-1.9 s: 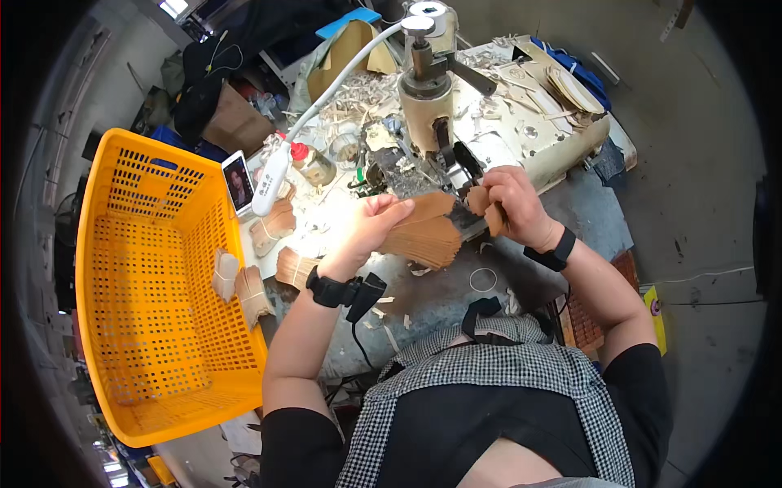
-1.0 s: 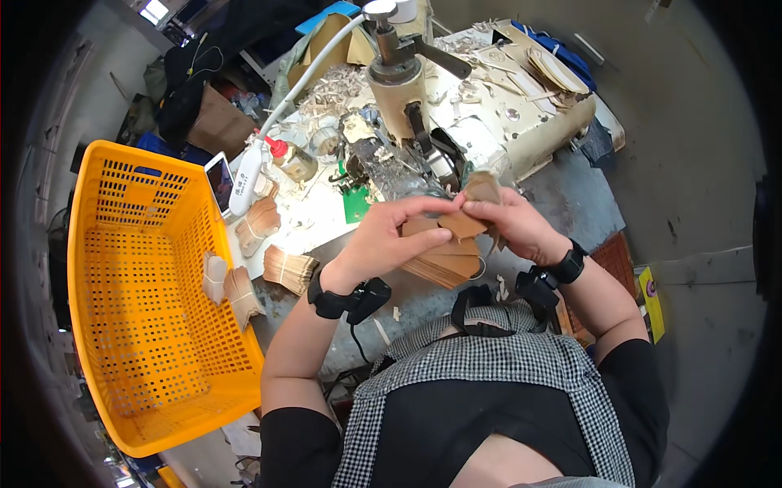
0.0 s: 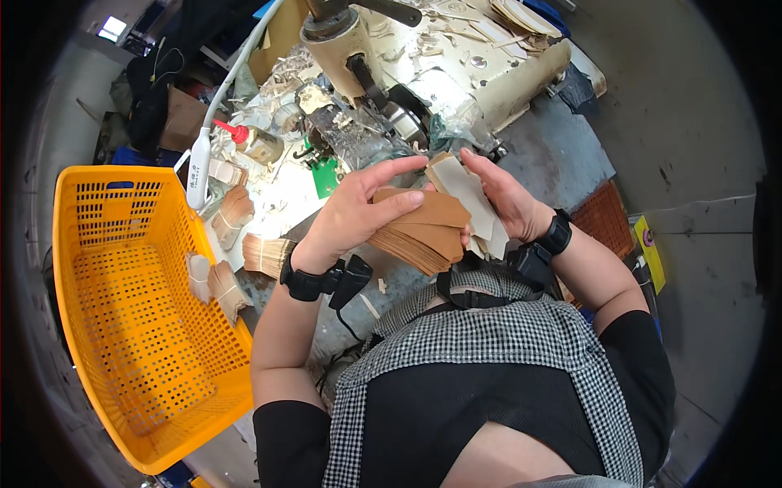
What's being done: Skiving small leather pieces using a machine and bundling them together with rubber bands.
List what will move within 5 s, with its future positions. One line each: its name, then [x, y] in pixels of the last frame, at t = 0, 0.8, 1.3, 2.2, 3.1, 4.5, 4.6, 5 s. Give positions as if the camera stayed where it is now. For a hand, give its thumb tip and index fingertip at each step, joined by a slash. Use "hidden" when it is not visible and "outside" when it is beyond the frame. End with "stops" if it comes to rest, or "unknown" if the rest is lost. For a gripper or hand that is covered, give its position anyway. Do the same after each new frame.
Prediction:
fanned stack of brown leather pieces: [422, 229] [413, 261] [409, 253] [384, 211] [390, 195] [375, 191] [377, 182] [379, 194]
stack of skived leather pieces: [470, 205] [475, 210] [501, 22] hidden [418, 115] [493, 83] [480, 93] [443, 124]
left hand: [420, 196]/[424, 168] [409, 243]/[421, 234] [400, 237]/[403, 240] [369, 183]/[378, 189] [378, 173]/[379, 177] [357, 164]/[359, 175] [364, 159]/[364, 169] [361, 168]/[364, 176]
right hand: [464, 149]/[431, 186] [467, 146]/[432, 195] [426, 54]/[436, 39] outside [413, 126]/[407, 105] [456, 100]/[469, 93] [444, 103]/[462, 96] [427, 128]/[439, 117]

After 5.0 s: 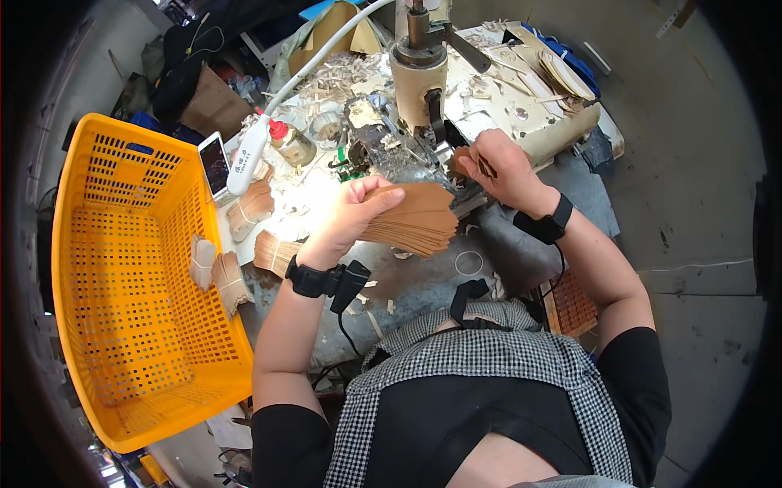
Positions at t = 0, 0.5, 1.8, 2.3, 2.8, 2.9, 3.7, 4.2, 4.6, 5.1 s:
stack of skived leather pieces: [480, 165] [468, 165] [483, 163] [489, 160] [480, 160] [489, 157] [468, 169] stops
right hand: [465, 166]/[478, 158] [457, 180]/[468, 154] [478, 180]/[479, 150] [484, 178]/[478, 140] [485, 176]/[475, 136] [490, 174]/[482, 137] [478, 177]/[470, 151] stops

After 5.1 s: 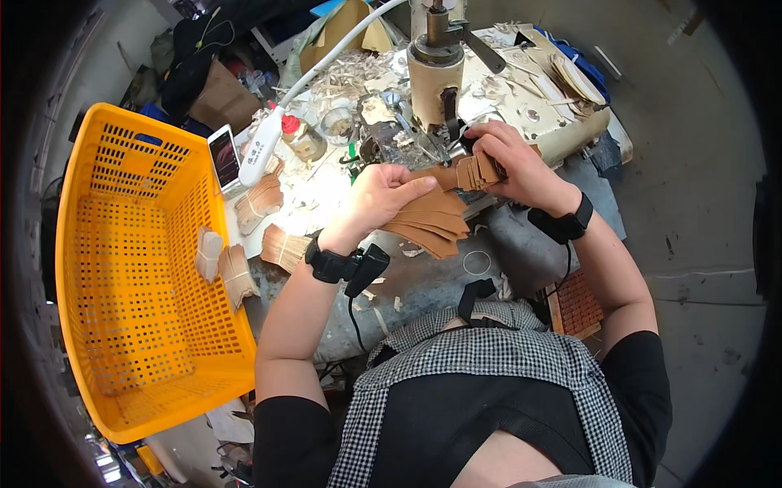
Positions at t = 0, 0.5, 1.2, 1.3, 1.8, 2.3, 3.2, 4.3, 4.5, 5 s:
fanned stack of brown leather pieces: [429, 218] [420, 214] [425, 228] [421, 231] [426, 250] [424, 220] [424, 206] hidden hidden hidden
stack of skived leather pieces: [478, 172] [493, 164] [484, 170] [485, 168] [529, 187] [534, 163] [495, 161] [567, 191] [563, 198] [560, 225]
left hand: [426, 184]/[417, 195] [422, 178]/[411, 195] [425, 186]/[418, 200] [422, 187]/[415, 204] [433, 207]/[431, 213] [419, 196]/[421, 203] [416, 189]/[415, 186] [457, 248]/[455, 243] [458, 249]/[456, 244] [442, 270]/[437, 251]
right hand: [488, 182]/[482, 153] [494, 182]/[489, 149] [488, 180]/[480, 150] [492, 182]/[482, 152] [512, 184]/[508, 180] [518, 178]/[523, 152] [499, 181]/[492, 143] [577, 170]/[533, 160] [575, 176]/[534, 168] [558, 214]/[543, 213]

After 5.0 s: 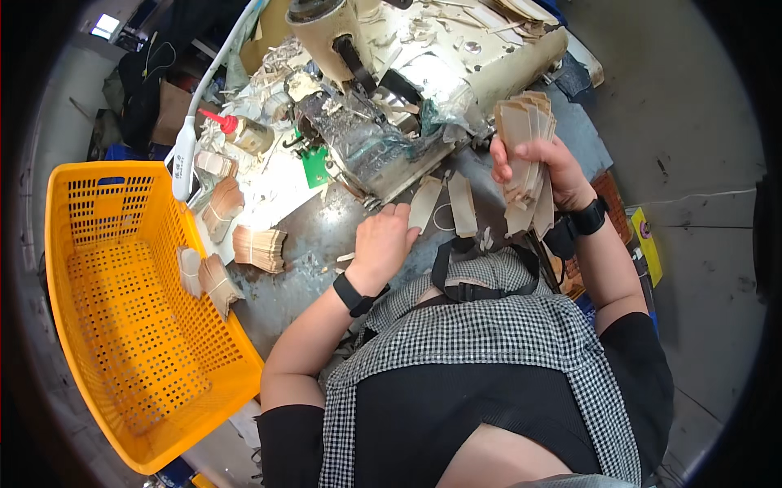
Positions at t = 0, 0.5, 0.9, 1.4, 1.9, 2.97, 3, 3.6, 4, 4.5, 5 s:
stack of skived leather pieces: [525, 159] [524, 195] [528, 202] [518, 209] [520, 230] [510, 248] [510, 248] [508, 243] [512, 212] [458, 200] [421, 227]
single tan leather piece: [424, 204] [422, 205] [402, 216] [173, 142] [211, 36] hidden hidden hidden hidden hidden hidden
left hand: [414, 232]/[405, 213] [413, 236]/[405, 214] [385, 231]/[382, 223] [175, 166]/[175, 175] [216, 42]/[210, 54] [314, 80]/[333, 69] [313, 81]/[331, 69] [224, 64]/[227, 62] [176, 120]/[181, 114] [426, 269]/[417, 225] [377, 265]/[395, 255]
right hand: [520, 147]/[503, 149] [513, 189]/[505, 179] [518, 193]/[513, 197] [507, 201]/[504, 198] [508, 222]/[505, 223] [501, 242]/[500, 238] [502, 243]/[500, 239] [500, 237]/[499, 236] [501, 208]/[497, 200] [441, 213]/[391, 172] [402, 198]/[366, 184]

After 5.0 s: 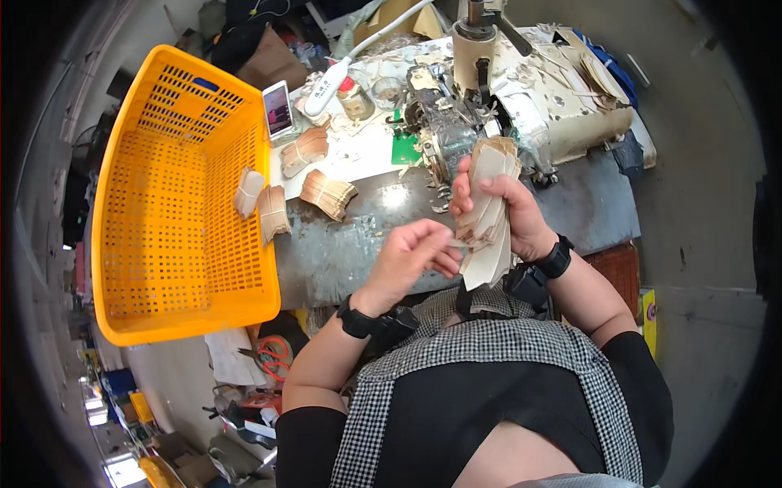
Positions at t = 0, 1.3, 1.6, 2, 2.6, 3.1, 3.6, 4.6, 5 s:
stack of skived leather pieces: [489, 210] [462, 242] [441, 224] [439, 219] [418, 205] [406, 215] [431, 207] [425, 187] [408, 166]
single tan leather piece: hidden hidden [505, 219] [518, 200] [473, 155] [504, 118] [514, 145] [471, 174] [451, 152]
single tan leather piece: hidden hidden hidden hidden hidden hidden hidden [386, 172] [370, 148]
left hand: [440, 232]/[453, 234] [454, 247]/[472, 245] [446, 230]/[456, 221] [444, 225]/[453, 212] [419, 208]/[429, 199] [409, 219]/[416, 208] [438, 215]/[443, 203] [435, 198]/[434, 170] [418, 171]/[416, 154]
right hand: [484, 183]/[459, 166] [489, 226]/[479, 204] [510, 219]/[522, 199] [529, 195]/[529, 183] [502, 160]/[496, 150] [537, 119]/[528, 115] [529, 155]/[521, 149] [506, 172]/[503, 159] [486, 160]/[482, 150]

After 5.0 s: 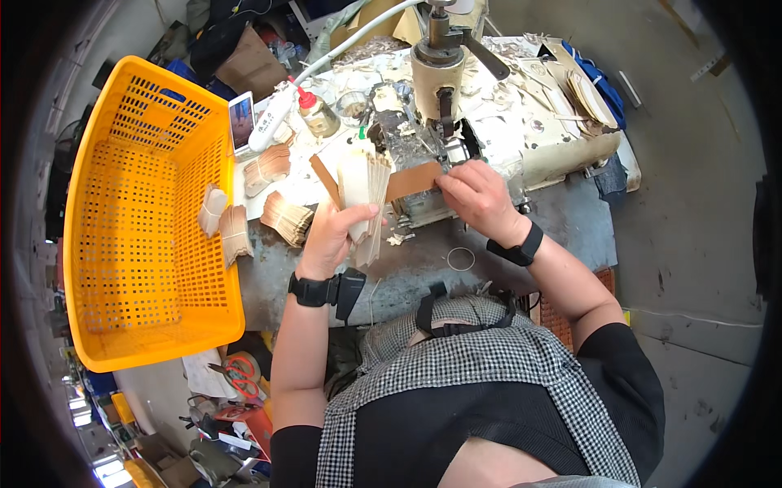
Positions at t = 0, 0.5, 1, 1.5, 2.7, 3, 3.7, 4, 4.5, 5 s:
stack of skived leather pieces: [364, 199] [374, 208] [378, 234] [400, 241] [409, 269] [403, 274] [401, 275] [398, 271] [396, 274] [392, 252]
single tan leather piece: [413, 181] [515, 139] [586, 103] [576, 105] stops
single tan leather piece: [325, 179] [337, 194] [344, 220] [369, 229] hidden hidden hidden hidden hidden hidden
left hand: [374, 206]/[375, 184] [385, 219]/[388, 193] [388, 248]/[388, 220] [415, 262]/[412, 231] [398, 282]/[399, 258] [399, 288]/[396, 264] [396, 289]/[392, 265] [391, 287]/[385, 263] [390, 289]/[383, 261] [386, 278]/[374, 242]
right hand: [451, 190]/[446, 181] [543, 156]/[544, 153] [605, 118]/[602, 117] [546, 155]/[549, 139] [431, 281]/[411, 255] [424, 284]/[403, 260] [418, 284]/[401, 263] [418, 280]/[403, 258] [416, 281]/[406, 263] [414, 249]/[408, 243]

